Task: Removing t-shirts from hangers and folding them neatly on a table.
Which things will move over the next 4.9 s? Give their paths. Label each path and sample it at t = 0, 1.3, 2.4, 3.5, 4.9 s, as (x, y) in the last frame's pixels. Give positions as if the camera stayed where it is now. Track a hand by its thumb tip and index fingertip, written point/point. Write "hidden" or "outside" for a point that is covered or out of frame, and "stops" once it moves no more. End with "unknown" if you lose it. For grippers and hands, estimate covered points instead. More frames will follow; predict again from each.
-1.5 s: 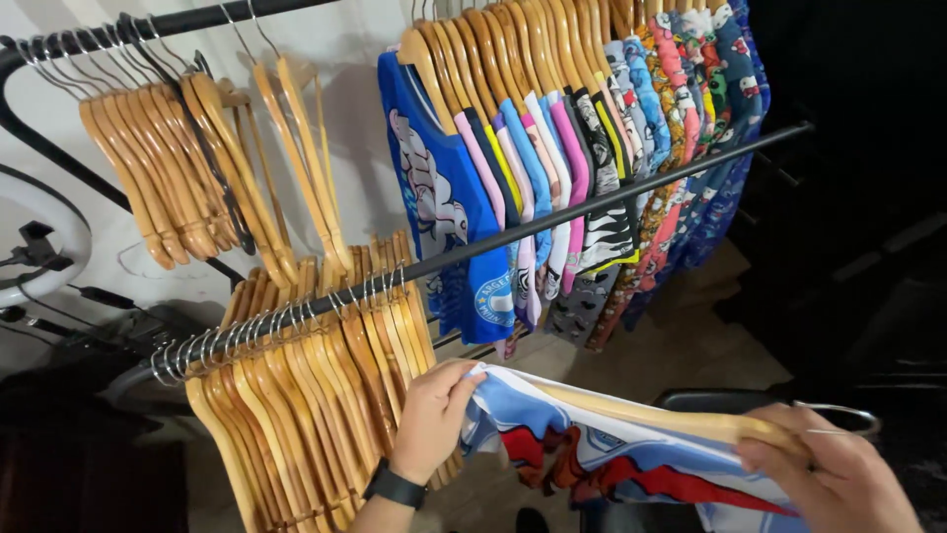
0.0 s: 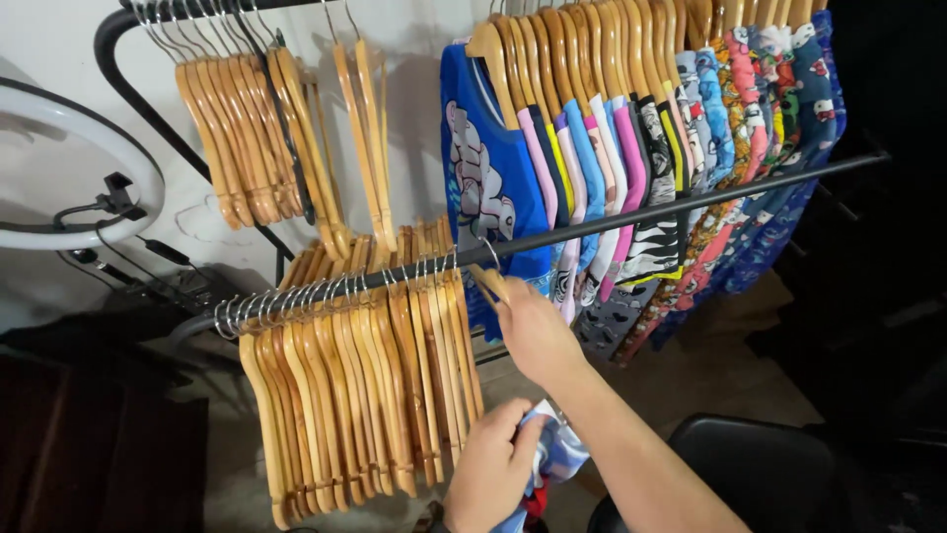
light blue striped Argentina cartoon t-shirt: (545, 462) outside hidden outside outside
wooden hanger: (493, 289) (480, 348) stops
left hand: (541, 418)/(536, 418) outside unknown
right hand: (507, 306)/(504, 284) outside unknown

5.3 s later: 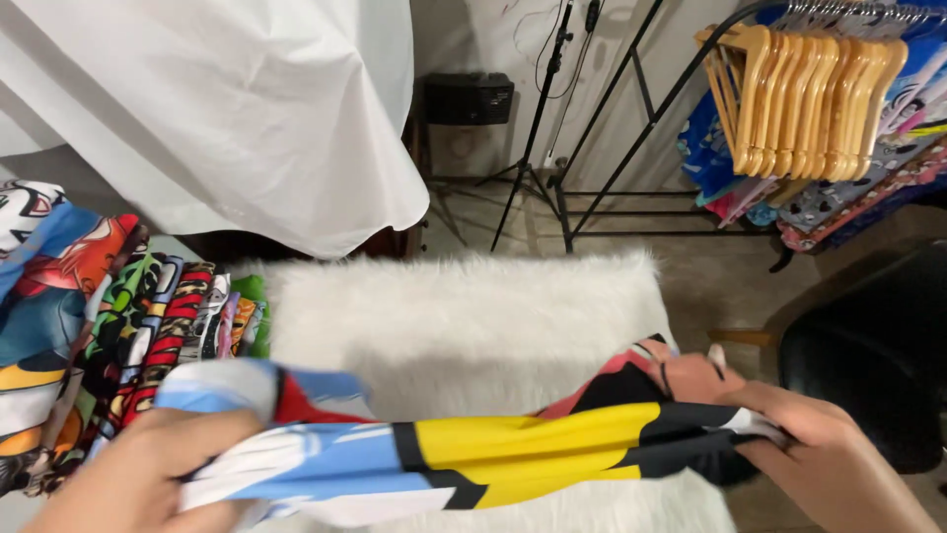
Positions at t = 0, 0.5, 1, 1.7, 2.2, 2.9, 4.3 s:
light blue striped Argentina cartoon t-shirt: (473, 444) (469, 395) (463, 369) (478, 354) (466, 399) (467, 405) (471, 380)
left hand: (233, 493)/(265, 471) (345, 279)/(344, 256) (310, 263)/(312, 242) (326, 248)/(324, 231) (334, 417)/(341, 401) outside (399, 430)/(378, 386)
right hand: (746, 448)/(729, 413) (607, 336)/(624, 336) (638, 287)/(639, 269) (686, 261)/(685, 251) (644, 396)/(639, 388) (661, 441)/(659, 440) (639, 406)/(640, 417)

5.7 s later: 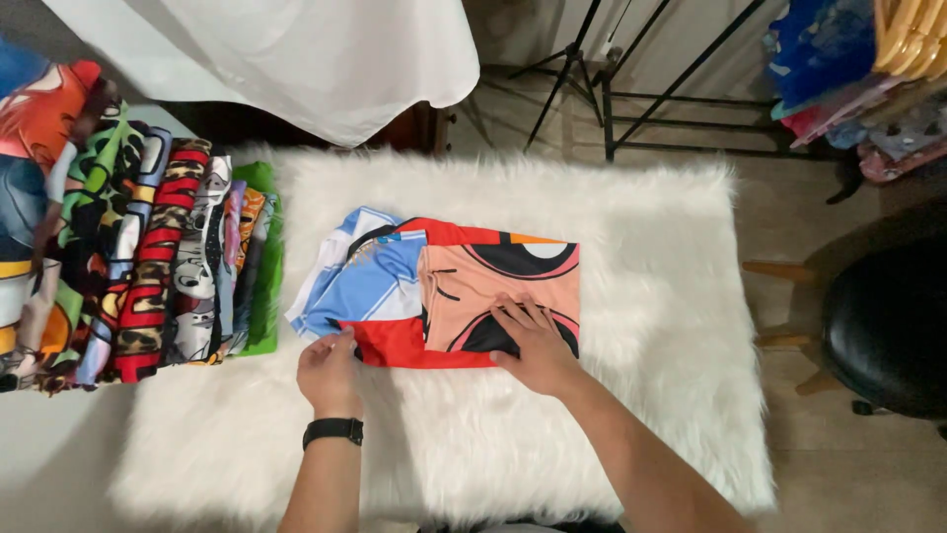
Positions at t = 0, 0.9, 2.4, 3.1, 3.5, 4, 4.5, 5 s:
light blue striped Argentina cartoon t-shirt: (436, 293) (517, 305) (524, 357) (528, 360) (521, 338) (520, 345) (512, 397) (466, 403)
left hand: (345, 333)/(328, 339) (565, 393)/(568, 382) (459, 395)/(479, 386) (495, 346)/(471, 340) (459, 302)/(452, 307) (499, 343)/(496, 349) (480, 421)/(481, 384) (410, 460)/(407, 413)
right hand: (495, 358)/(495, 307) (583, 283)/(555, 286) (559, 363)/(566, 344) (570, 333)/(556, 328) (570, 287)/(582, 295) (556, 354)/(556, 349) (580, 412)/(557, 389) (522, 391)/(521, 349)

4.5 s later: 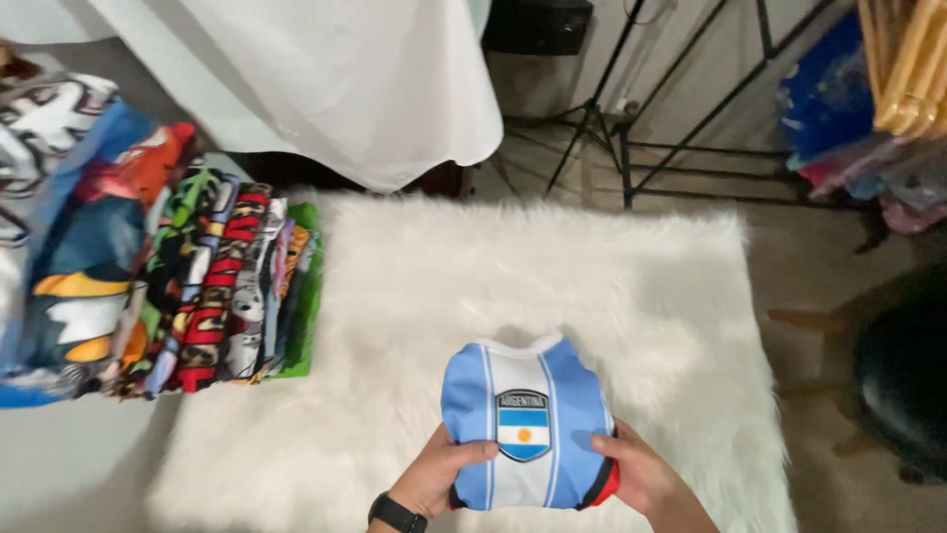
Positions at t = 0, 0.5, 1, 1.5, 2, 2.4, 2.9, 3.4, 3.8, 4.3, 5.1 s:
light blue striped Argentina cartoon t-shirt: (525, 425) (481, 424) (392, 377) (478, 371) (489, 367) (490, 369) (453, 435) (267, 445) (215, 417) (208, 419) hidden
left hand: (494, 444)/(496, 411) (427, 475)/(426, 431) (344, 414)/(295, 372) (428, 384)/(432, 359) (447, 366)/(443, 357) (462, 371)/(459, 358) (415, 431)/(402, 424) (210, 453)/(201, 442) (185, 412)/(170, 396) (287, 419)/(259, 387) outside
right hand: (592, 442)/(570, 421) (535, 414)/(535, 376) (437, 363)/(454, 335) (506, 395)/(516, 357) (540, 349)/(558, 328) (483, 375)/(492, 331) (489, 441)/(471, 391) (317, 435)/(325, 395) (260, 414)/(264, 371) (303, 424)/(302, 383) outside

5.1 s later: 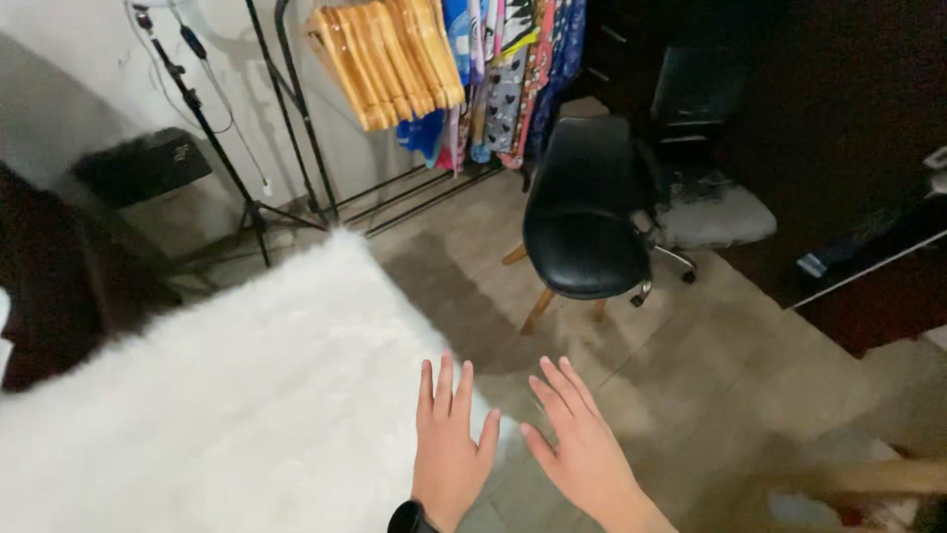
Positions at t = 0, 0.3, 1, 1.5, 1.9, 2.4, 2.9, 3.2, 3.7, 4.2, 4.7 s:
royal blue cartoon tank top: (436, 118) (436, 118) (436, 118) (436, 118) (436, 118) outside outside (438, 19) (469, 56) (501, 44) (499, 25)
wooden hanger: hidden hidden hidden outside outside outside outside outside (462, 43) (509, 42) (516, 28)
left hand: (493, 412)/(466, 364) (556, 316)/(531, 275) (575, 135)/(550, 104) (507, 50)/(488, 20) outside outside outside outside outside (470, 31)/(474, 10) (474, 8)/(482, 1)
right hand: (526, 428)/(533, 379) (573, 331)/(577, 280) (587, 164)/(587, 122) (512, 59)/(506, 19) outside outside outside outside (470, 38)/(475, 37) (518, 38)/(523, 31) (518, 17)/(515, 4)

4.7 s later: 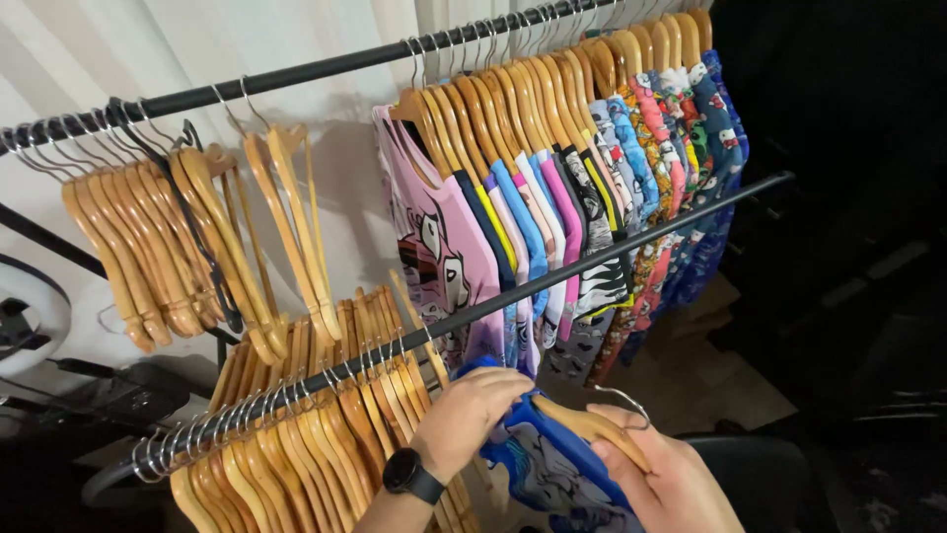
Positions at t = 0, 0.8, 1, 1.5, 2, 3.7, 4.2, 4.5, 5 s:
royal blue cartoon tank top: (555, 466) (602, 471) (599, 467) (600, 468) (596, 452) (491, 514) outside outside hidden
wooden hanger: (595, 428) (709, 460) (704, 452) (702, 417) (719, 335) (457, 377) stops
left hand: (509, 403)/(528, 382) (481, 382)/(491, 368) (475, 387)/(482, 373) (488, 375)/(489, 364) (440, 378)/(443, 383) (472, 471)/(465, 462) outside outside unknown
right hand: (599, 456)/(595, 410) (735, 480)/(738, 450) (721, 473)/(724, 440) (741, 424)/(734, 410) (771, 373)/(746, 357) (534, 488)/(528, 472) outside outside outside

